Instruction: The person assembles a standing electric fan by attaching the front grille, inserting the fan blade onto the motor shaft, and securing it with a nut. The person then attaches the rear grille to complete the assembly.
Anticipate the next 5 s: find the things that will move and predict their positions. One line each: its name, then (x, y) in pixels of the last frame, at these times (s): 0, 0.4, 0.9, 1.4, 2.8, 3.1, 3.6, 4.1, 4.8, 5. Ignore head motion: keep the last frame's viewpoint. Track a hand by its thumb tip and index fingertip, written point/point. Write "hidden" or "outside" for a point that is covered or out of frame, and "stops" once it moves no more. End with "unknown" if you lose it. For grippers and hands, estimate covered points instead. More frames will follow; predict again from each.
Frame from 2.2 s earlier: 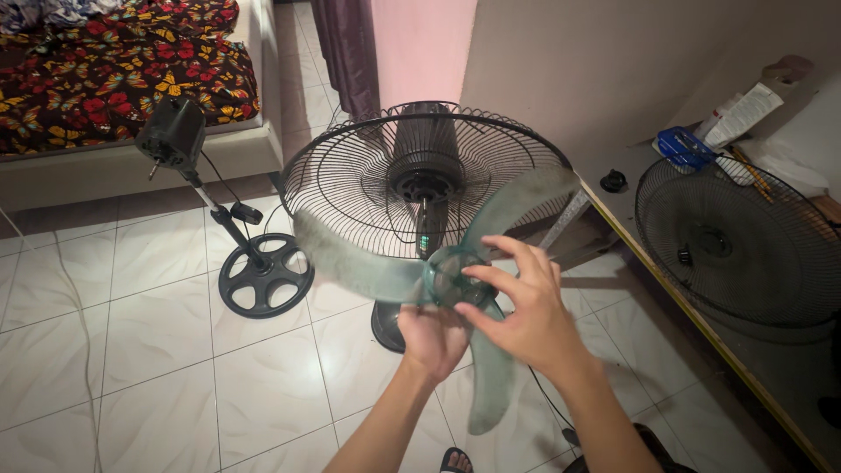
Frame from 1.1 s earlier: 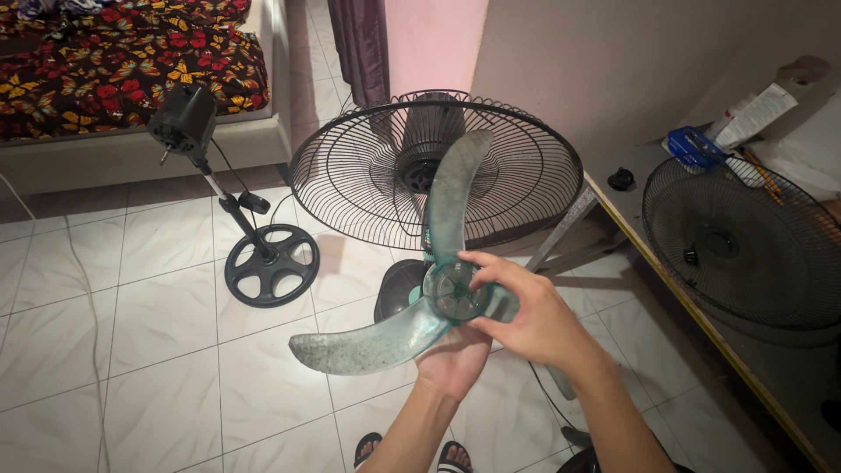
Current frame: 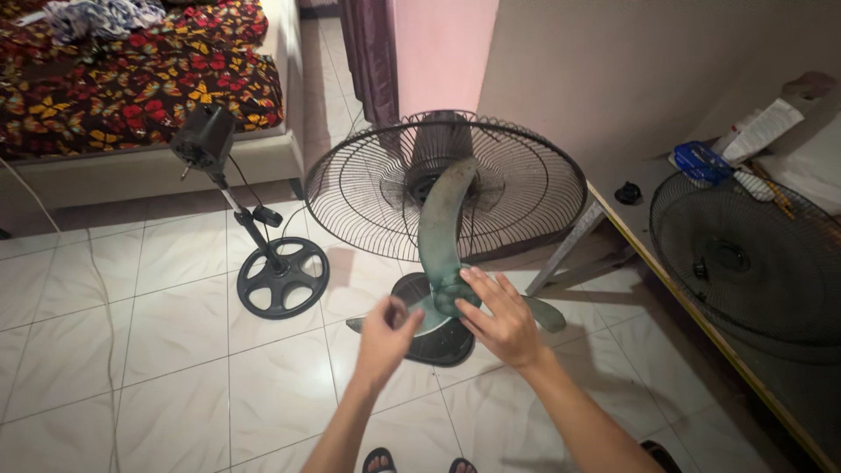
translucent green three-blade fan propeller: (451, 297) (444, 294) (434, 291) (433, 282) (423, 259) (425, 258) (425, 260) (427, 259) (425, 250) (423, 240)
left hand: (424, 315)/(409, 316) (438, 307)/(435, 281) (421, 310)/(416, 285) (417, 310)/(415, 288) (429, 231)/(418, 237) (422, 224)/(418, 232) (425, 220)/(424, 226) (430, 237)/(428, 232) (424, 224)/(426, 229) (415, 210)/(425, 224)
right hand: (463, 314)/(459, 300) (459, 311)/(453, 297) (451, 313)/(460, 303) (433, 287)/(440, 284) (429, 267)/(437, 260) (430, 266)/(435, 263) (430, 265)/(436, 261) (430, 265)/(436, 261) (429, 255)/(436, 251) (427, 245)/(432, 243)

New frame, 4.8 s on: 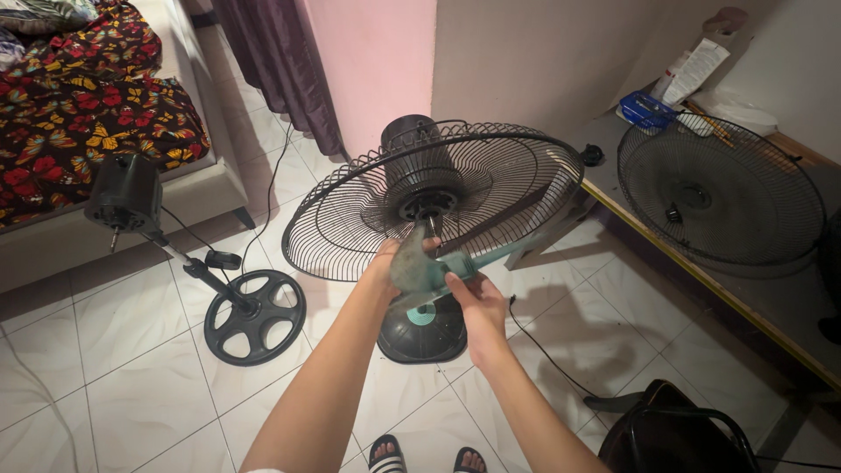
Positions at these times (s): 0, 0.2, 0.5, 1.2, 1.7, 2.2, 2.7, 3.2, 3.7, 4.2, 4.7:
translucent green three-blade fan propeller: (444, 271) (441, 261) (441, 259) (449, 255) (447, 258) (448, 255) (441, 259) (446, 287) (460, 297) (451, 292) (411, 288)
left hand: (432, 241)/(434, 245) (418, 228)/(431, 240) (416, 228)/(432, 237) (428, 235)/(424, 248) (428, 231)/(427, 245) (425, 239)/(424, 246) (417, 239)/(418, 246) (424, 235)/(419, 242) (416, 233)/(416, 238) (421, 234)/(412, 242) (420, 233)/(407, 246)
right hand: (451, 276)/(454, 268) (448, 266)/(449, 262) (447, 266)/(447, 258) (457, 260)/(454, 261) (456, 262)/(451, 262) (459, 259)/(450, 262) (457, 251)/(447, 263) (454, 270)/(456, 297) (452, 280)/(471, 307) (439, 270)/(477, 305) (405, 264)/(437, 306)

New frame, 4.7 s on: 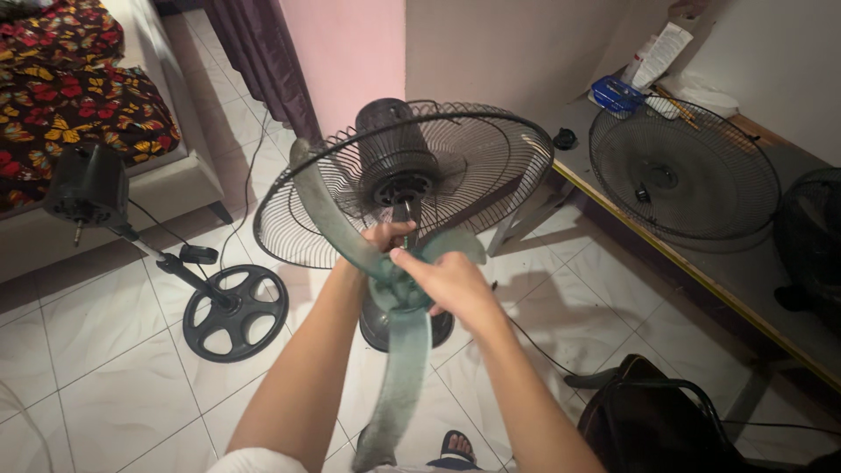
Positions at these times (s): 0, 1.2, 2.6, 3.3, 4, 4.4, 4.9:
translucent green three-blade fan propeller: (403, 280) (447, 307) (431, 248) (421, 249) (431, 250) (426, 259) (435, 251)
left hand: (412, 225)/(398, 238) (419, 231)/(399, 241) (406, 236)/(406, 245) (396, 226)/(404, 229) (403, 239)/(411, 229) (396, 234)/(403, 241) (413, 238)/(414, 245)
right hand: (397, 255)/(430, 296) (465, 320)/(492, 308) (431, 268)/(436, 243) (401, 277)/(466, 240) (412, 272)/(454, 240) (408, 277)/(451, 246) (417, 269)/(461, 244)

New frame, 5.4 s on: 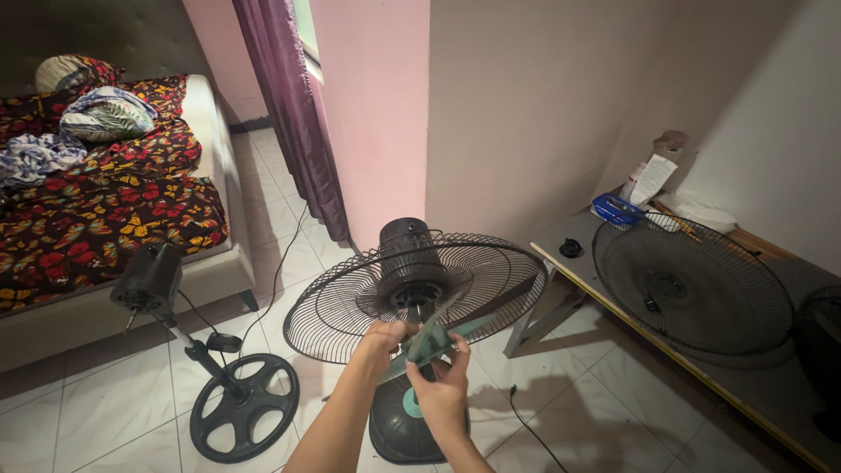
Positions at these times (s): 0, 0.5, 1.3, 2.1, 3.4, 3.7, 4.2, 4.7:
translucent green three-blade fan propeller: (428, 344) (430, 341) (432, 342) (432, 342) (428, 337) (432, 331) (431, 318) (426, 309)
left hand: (421, 326)/(415, 334) (418, 326)/(410, 337) (412, 326)/(408, 335) (416, 326)/(411, 334) (382, 314)/(380, 309) (387, 298)/(388, 296) (420, 247)/(397, 235) (423, 252)/(394, 234)
right hand: (410, 363)/(449, 335) (411, 358)/(449, 335) (411, 357)/(452, 336) (413, 355)/(455, 334) (410, 346)/(446, 324) (417, 338)/(446, 316) (412, 326)/(446, 300) (406, 327)/(439, 294)

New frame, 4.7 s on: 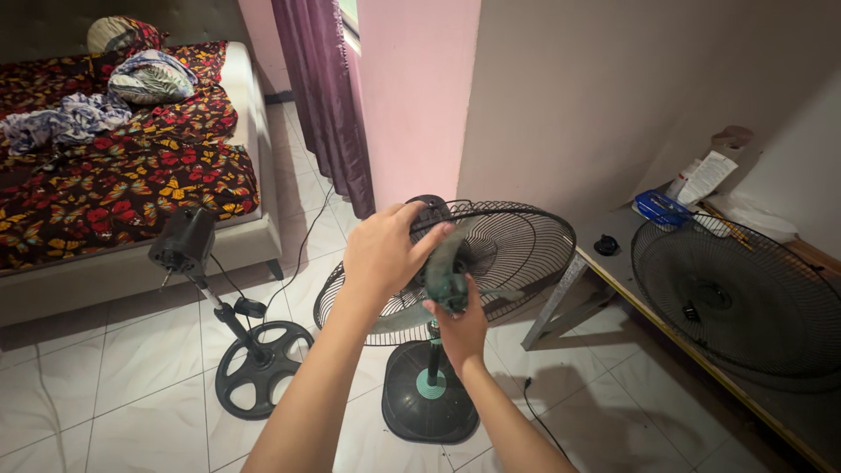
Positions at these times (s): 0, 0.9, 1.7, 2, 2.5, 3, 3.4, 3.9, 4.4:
translucent green three-blade fan propeller: (448, 288) (445, 296) (443, 294) (443, 294) (443, 295) (436, 274) stops
left hand: (451, 227)/(422, 208) (442, 225)/(417, 212) (436, 224)/(414, 212) (436, 221)/(415, 210) (440, 231)/(418, 216) (434, 262)/(423, 223) (448, 340)/(446, 333) (511, 347)/(512, 336) (578, 300)/(582, 288)
right hand: (426, 304)/(461, 274) (430, 320)/(436, 280) (450, 384)/(438, 380) (442, 342)/(446, 330) (435, 306)/(429, 320) (426, 331)/(422, 337) (492, 328)/(491, 321) (578, 340)/(579, 331) (666, 349)/(676, 336)

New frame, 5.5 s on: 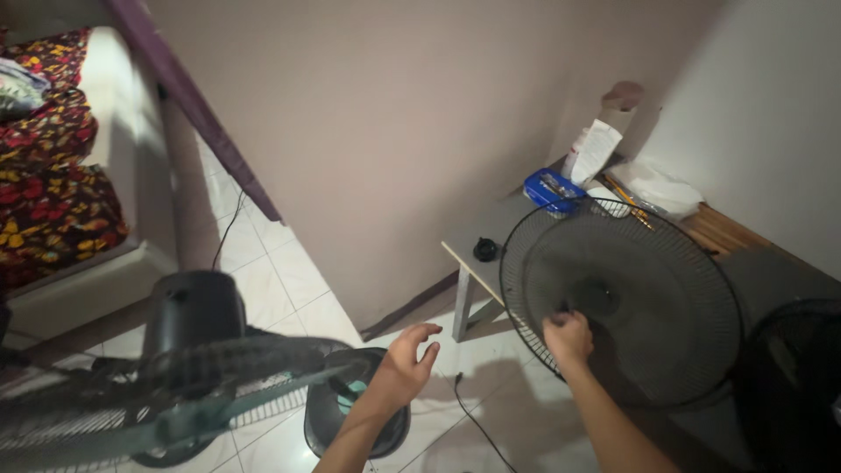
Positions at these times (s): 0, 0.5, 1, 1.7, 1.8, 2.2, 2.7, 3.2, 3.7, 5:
small black blade nut: (561, 317) (423, 349) outside outside outside (255, 456) (272, 436) (272, 420) stops
left hand: (435, 345)/(438, 331) (339, 409)/(348, 379) outside outside outside outside (39, 461)/(27, 414) (29, 460)/(36, 409) (28, 458)/(35, 411) outside/(36, 411)
right hand: (545, 319)/(555, 316) (423, 351)/(444, 333) outside/(288, 446) outside/(278, 447) outside/(265, 452) (256, 450)/(263, 432) (270, 433)/(288, 420) (282, 414)/(290, 407) (288, 417)/(303, 406) (276, 415)/(297, 400)

